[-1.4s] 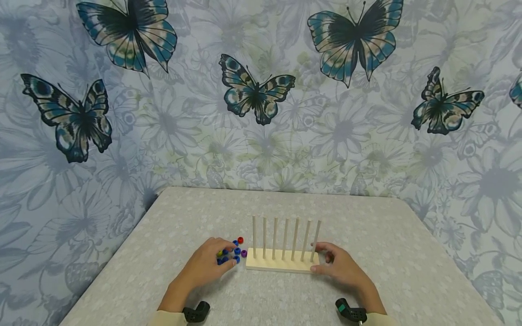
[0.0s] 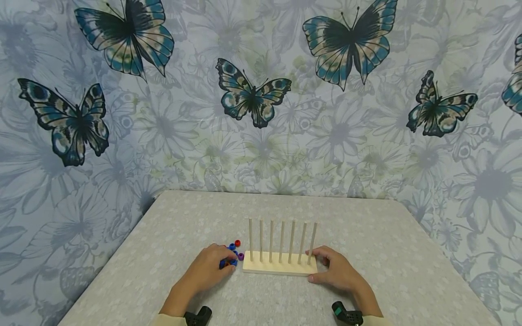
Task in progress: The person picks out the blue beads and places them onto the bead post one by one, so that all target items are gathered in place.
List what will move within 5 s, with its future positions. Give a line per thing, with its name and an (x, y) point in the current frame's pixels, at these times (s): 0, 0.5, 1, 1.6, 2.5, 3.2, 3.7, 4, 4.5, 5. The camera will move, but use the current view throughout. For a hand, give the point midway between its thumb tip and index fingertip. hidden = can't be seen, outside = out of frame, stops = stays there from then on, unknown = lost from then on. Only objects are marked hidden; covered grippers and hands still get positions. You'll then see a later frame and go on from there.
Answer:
blue bead: (234, 263) (234, 263) (236, 261) (236, 258) (231, 233) (238, 218) (241, 216) (246, 215) (250, 214) (250, 215)
left hand: (230, 263) (231, 264) (231, 262) (233, 260) (227, 235) (234, 221) (238, 218) (241, 217) (245, 217) (246, 217)

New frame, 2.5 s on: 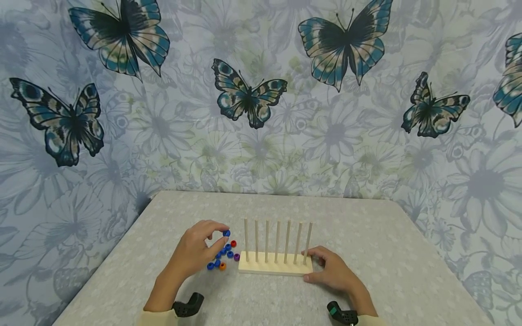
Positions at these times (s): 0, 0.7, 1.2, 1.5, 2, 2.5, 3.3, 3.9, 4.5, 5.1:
blue bead: (227, 234) (233, 219) (237, 216) (241, 215) (245, 215) (246, 216) (245, 218) (246, 220) (246, 258) (246, 258)
left hand: (222, 235) (229, 221) (233, 218) (236, 217) stops

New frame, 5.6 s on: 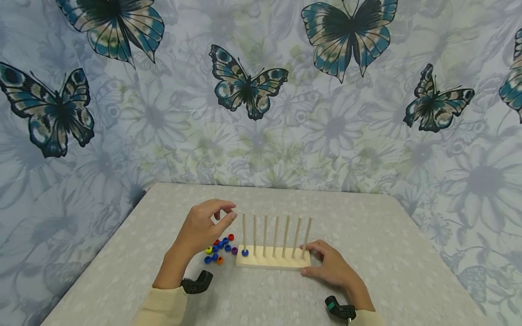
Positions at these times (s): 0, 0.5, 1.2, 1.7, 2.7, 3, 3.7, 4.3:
left hand: (229, 212) (220, 214) (215, 223) (210, 224) (208, 233) (207, 236) (205, 241) (203, 246)

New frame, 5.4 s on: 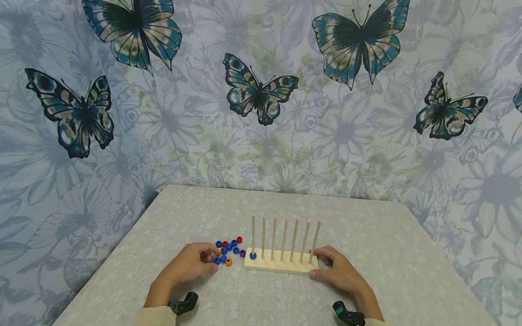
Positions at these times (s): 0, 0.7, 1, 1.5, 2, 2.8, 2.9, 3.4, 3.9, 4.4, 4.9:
blue bead: (217, 261) (217, 261) (217, 261) (217, 261) (217, 260) (218, 260) (218, 259) (215, 249) (214, 244) (215, 238) (215, 232)
left hand: (213, 261) (213, 262) (213, 262) (213, 262) (214, 262) (214, 261) (214, 260) (211, 250) (209, 244) (210, 238) (211, 231)

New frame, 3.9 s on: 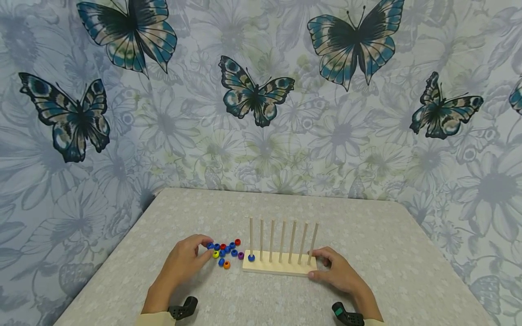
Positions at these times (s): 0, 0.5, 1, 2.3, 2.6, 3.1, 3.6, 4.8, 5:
blue bead: (211, 246) (212, 241) (212, 234) (229, 210) (234, 209) (239, 209) (247, 213) (251, 217) (252, 217)
left hand: (206, 246) (208, 241) (208, 234) (226, 212) (231, 210) (236, 210) (244, 214) (248, 217) (248, 219)

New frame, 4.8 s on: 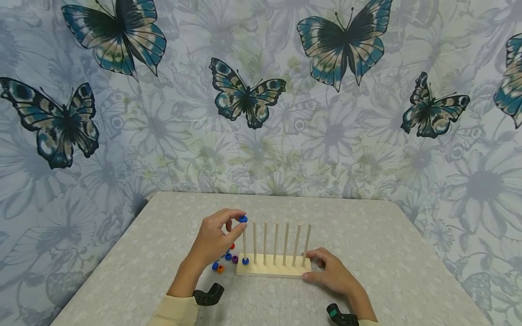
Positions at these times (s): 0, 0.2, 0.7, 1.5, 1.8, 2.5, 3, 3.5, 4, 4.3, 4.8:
blue bead: (243, 219) (244, 220) (244, 222) (244, 223) (245, 257) stops
left hand: (240, 220) (240, 221) (240, 223) (241, 225) (239, 223) (236, 223) (230, 229) (224, 235) (225, 240) (224, 241) (225, 244)

